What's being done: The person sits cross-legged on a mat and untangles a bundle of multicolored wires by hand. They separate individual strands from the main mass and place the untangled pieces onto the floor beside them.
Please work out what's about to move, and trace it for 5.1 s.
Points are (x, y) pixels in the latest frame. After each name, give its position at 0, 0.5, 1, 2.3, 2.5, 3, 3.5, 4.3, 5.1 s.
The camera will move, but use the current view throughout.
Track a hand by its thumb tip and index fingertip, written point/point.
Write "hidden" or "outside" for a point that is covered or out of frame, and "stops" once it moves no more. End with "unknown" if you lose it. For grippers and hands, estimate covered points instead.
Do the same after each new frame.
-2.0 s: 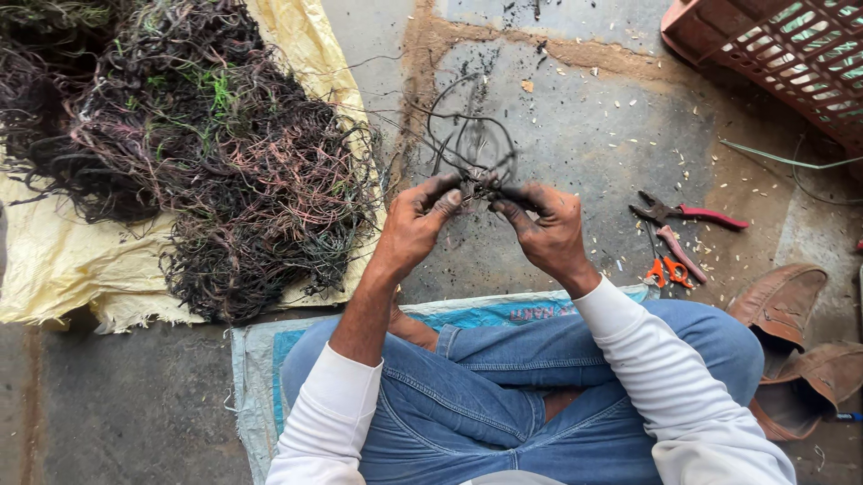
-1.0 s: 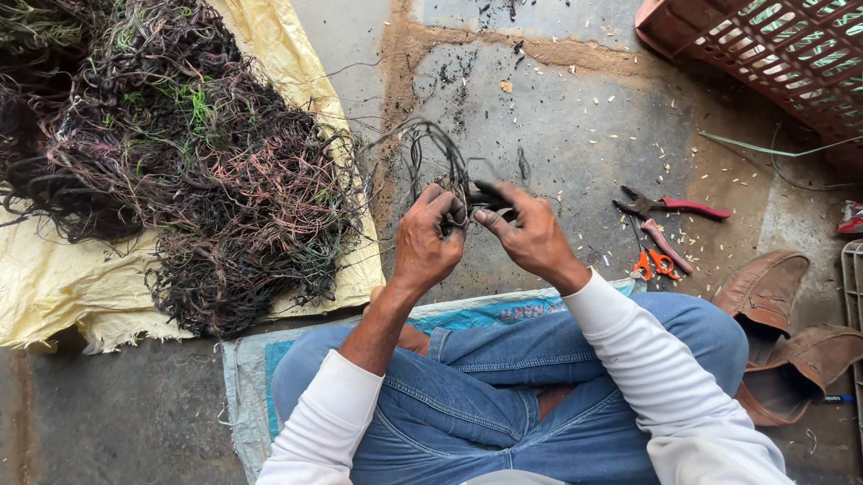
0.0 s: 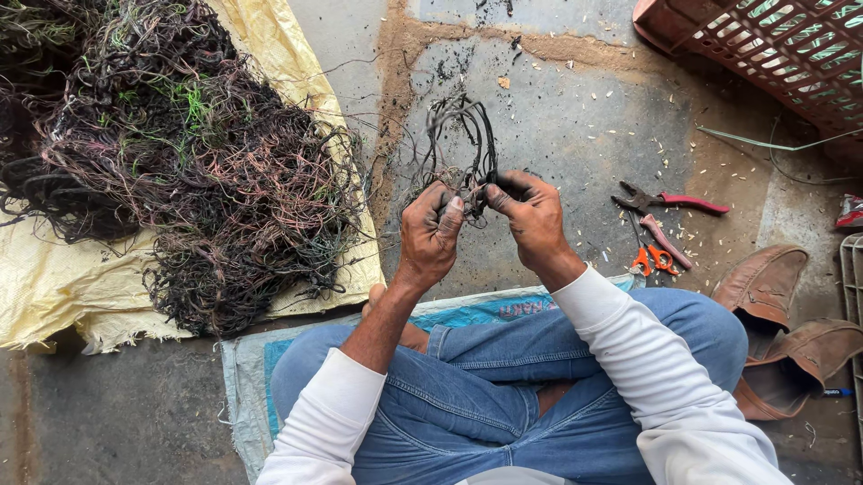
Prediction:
small tangled bundle of dark wires: (456, 168) (462, 166) (460, 169) (468, 176) (469, 181) (469, 181) (467, 180) (477, 170) (465, 170)
left hand: (462, 198)/(449, 215) (469, 203)/(457, 215) (458, 211)/(457, 201) (483, 217)/(482, 209) (485, 217)/(483, 211) (483, 220)/(480, 216) (472, 220)/(469, 212) (418, 178)/(419, 174) (470, 216)/(460, 195)
right hand: (490, 189)/(486, 180) (497, 180)/(494, 171) (485, 184)/(489, 191) (507, 169)/(501, 178) (508, 167)/(503, 178) (507, 169)/(503, 180) (502, 173)/(494, 183) (532, 157)/(519, 166) (500, 177)/(486, 182)

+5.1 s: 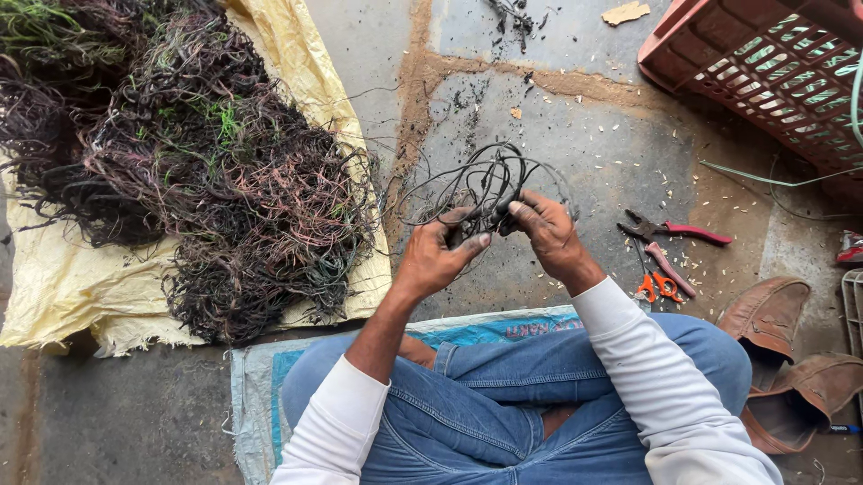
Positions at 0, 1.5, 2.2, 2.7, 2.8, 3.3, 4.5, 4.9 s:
small tangled bundle of dark wires: (483, 195) (465, 192) (449, 196) (455, 197) (458, 197) (482, 203) (484, 208) (494, 220)
left hand: (487, 239)/(476, 220) (463, 214)/(448, 212) (414, 194)/(411, 202) (428, 197)/(419, 207) (434, 198)/(424, 209) (468, 215)/(455, 221) (460, 218)/(458, 205) (494, 244)/(491, 235)
right hand: (516, 204)/(502, 208) (544, 206)/(553, 196) (623, 159)/(633, 158) (614, 163)/(623, 152) (611, 174)/(623, 152) (497, 246)/(495, 213) (512, 233)/(506, 217) (512, 210)/(512, 207)

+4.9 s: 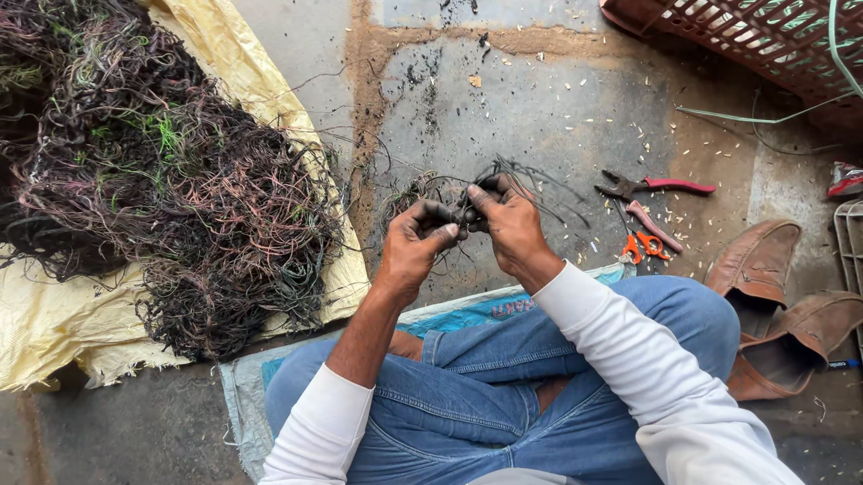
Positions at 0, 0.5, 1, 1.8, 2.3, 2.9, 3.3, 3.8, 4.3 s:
small tangled bundle of dark wires: (456, 202) (454, 187) (446, 185) (449, 196) (451, 198) (449, 208) (452, 200) (447, 197) (445, 200)
left hand: (456, 228)/(453, 219) (450, 222)/(437, 218) (448, 225)/(432, 216) (449, 227)/(427, 219) (456, 233)/(432, 218) (464, 233)/(440, 217) (445, 227)/(435, 223) (446, 230)/(437, 222) (434, 214)/(433, 218)
right hand: (474, 189)/(475, 185) (458, 202)/(460, 197) (451, 226)/(447, 200) (449, 227)/(449, 214) (468, 192)/(466, 201) (460, 208)/(464, 212) (490, 179)/(483, 205) (464, 205)/(454, 183) (450, 225)/(447, 193)

